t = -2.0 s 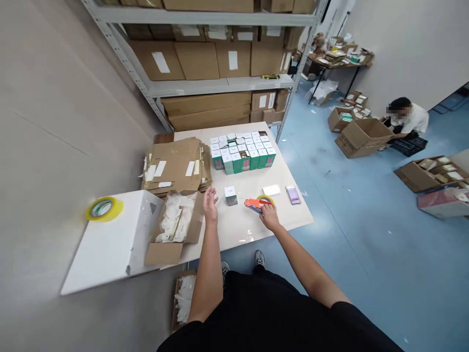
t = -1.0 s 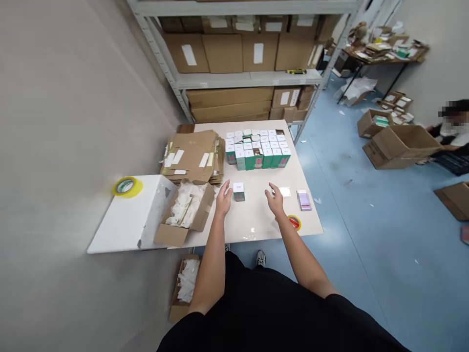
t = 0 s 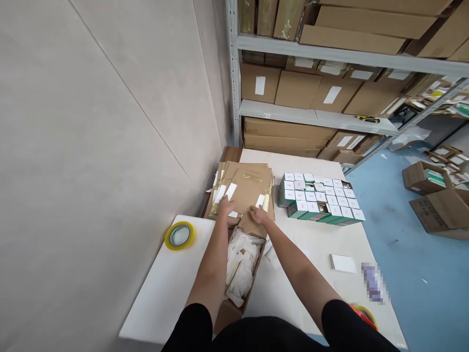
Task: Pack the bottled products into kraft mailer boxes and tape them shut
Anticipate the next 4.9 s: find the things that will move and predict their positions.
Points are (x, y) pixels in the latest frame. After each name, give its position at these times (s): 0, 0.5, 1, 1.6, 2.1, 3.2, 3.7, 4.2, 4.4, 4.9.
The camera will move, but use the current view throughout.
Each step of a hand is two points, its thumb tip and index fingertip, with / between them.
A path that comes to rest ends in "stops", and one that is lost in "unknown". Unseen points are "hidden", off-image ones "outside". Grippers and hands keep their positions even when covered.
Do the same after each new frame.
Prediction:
kraft mailer box: (246, 191) (248, 188) (270, 174) (337, 225) (328, 280) (308, 297) (315, 291) (321, 291) (319, 299) (323, 301)
left hand: (236, 202)/(232, 196) (229, 197)/(230, 194) (247, 203)/(244, 194) (311, 257)/(301, 235) (317, 322)/(304, 301) (301, 288)/(288, 274) (296, 276)/(285, 263) (308, 300)/(298, 283) (311, 307)/(299, 289) (312, 315)/(305, 298)
right hand: (251, 211)/(250, 206) (254, 209)/(254, 201) (284, 200)/(288, 188) (374, 269)/(373, 252) (353, 311)/(348, 291) (340, 332)/(332, 320) (351, 316)/(348, 301) unknown

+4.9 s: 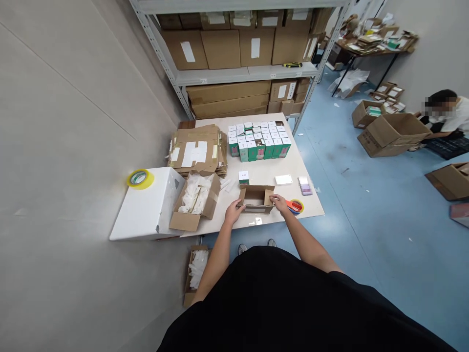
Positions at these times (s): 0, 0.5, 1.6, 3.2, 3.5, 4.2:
kraft mailer box: (256, 198) (256, 199) (256, 201) (256, 205) (252, 212) (256, 206)
left hand: (245, 205)/(242, 200) (247, 204)/(244, 201) (245, 201)/(245, 194) (243, 202)/(239, 201) (240, 210)/(237, 209) (246, 202)/(240, 203)
right hand: (271, 197)/(270, 197) (266, 208)/(268, 199) (269, 204)/(276, 194) (268, 205)/(269, 196) (265, 214)/(266, 205) (294, 201)/(295, 194)

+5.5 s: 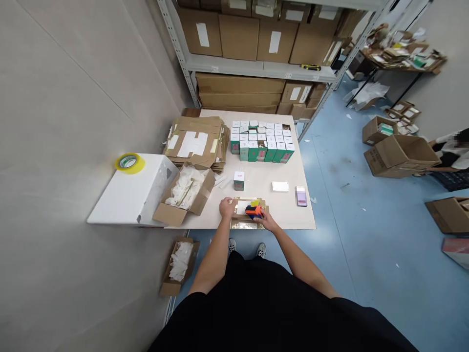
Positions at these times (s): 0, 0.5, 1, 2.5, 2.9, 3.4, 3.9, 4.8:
orange and blue tape dispenser: hidden (256, 209) (256, 210) (251, 206) (248, 205) (247, 205) (250, 207) (282, 207)
left hand: (238, 199)/(234, 201) (252, 195)/(250, 194) (253, 199)/(248, 205) (228, 203)/(228, 206) (230, 205)/(229, 209) (233, 212)/(232, 200) (237, 216)/(237, 201) (235, 215)/(236, 200)

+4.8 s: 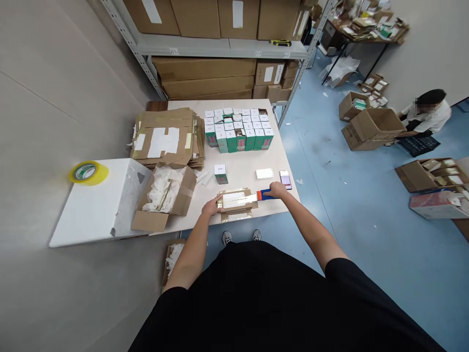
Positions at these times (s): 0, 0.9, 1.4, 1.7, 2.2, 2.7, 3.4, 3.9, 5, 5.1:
orange and blue tape dispenser: (267, 195) (266, 195) (280, 197) (278, 197) (280, 201) stops
kraft mailer box: (235, 203) (235, 203) (235, 201) (236, 202) (237, 202) (237, 203) (235, 204) (234, 203) (244, 198) (244, 198)
right hand: (264, 195)/(271, 191) (263, 195)/(270, 191) (275, 198)/(280, 197) (276, 202)/(278, 199) (259, 194)/(259, 199) (252, 198)/(254, 201) (252, 198)/(250, 200) (248, 198)/(252, 201) (257, 204)/(259, 198) (257, 202)/(260, 195)

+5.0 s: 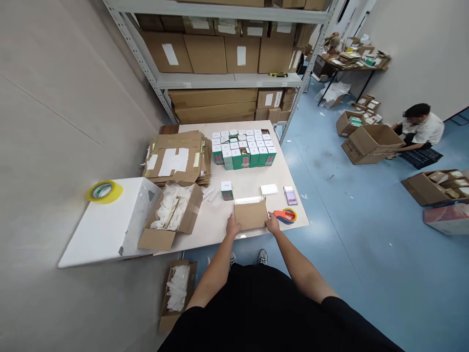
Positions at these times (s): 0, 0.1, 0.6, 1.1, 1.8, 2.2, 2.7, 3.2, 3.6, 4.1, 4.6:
kraft mailer box: (251, 213) (250, 214) (251, 210) (252, 210) (250, 215) (250, 212) (250, 216) (233, 219) (206, 224) (200, 229) (201, 227)
left hand: (242, 224)/(235, 214) (241, 225)/(232, 211) (240, 225)/(233, 210) (235, 215)/(238, 208) (241, 229)/(238, 215) (242, 224)/(240, 222) (243, 231)/(243, 232) (228, 238)/(228, 238) (209, 241)/(208, 242) (201, 246)/(200, 247) (202, 245)/(202, 246)
right hand: (264, 220)/(266, 213) (264, 217)/(266, 210) (272, 207)/(266, 213) (269, 212)/(271, 212) (271, 215)/(271, 207) (265, 219)/(266, 207) (263, 209)/(263, 201) (245, 207)/(242, 202) (205, 207)/(201, 198) (186, 200)/(179, 192) (186, 195)/(186, 196)

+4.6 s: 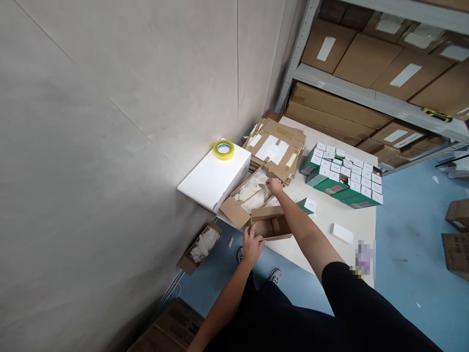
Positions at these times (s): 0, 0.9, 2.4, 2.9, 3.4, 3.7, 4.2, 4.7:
kraft mailer box: (270, 224) (304, 237) (318, 246) (318, 246) (318, 246) (318, 246) (322, 244) (321, 242)
green and white product carton: (307, 206) (307, 206) (305, 206) (294, 199) (304, 197) (322, 217) (319, 242) (317, 241)
piece of white packing filler: (267, 186) (323, 229) (329, 246) (329, 246) (329, 246) (329, 246) hidden hidden
left hand: (263, 241)/(263, 241) (294, 248)/(294, 248) (304, 207)/(304, 197) (293, 200)/(289, 193) (293, 192)/(290, 188) (311, 212)/(307, 207) (312, 239)/(311, 227) (307, 251)/(304, 242)
right hand: (268, 184)/(266, 184) (327, 232)/(325, 228) (325, 211)/(319, 206) (308, 199)/(302, 197) unknown

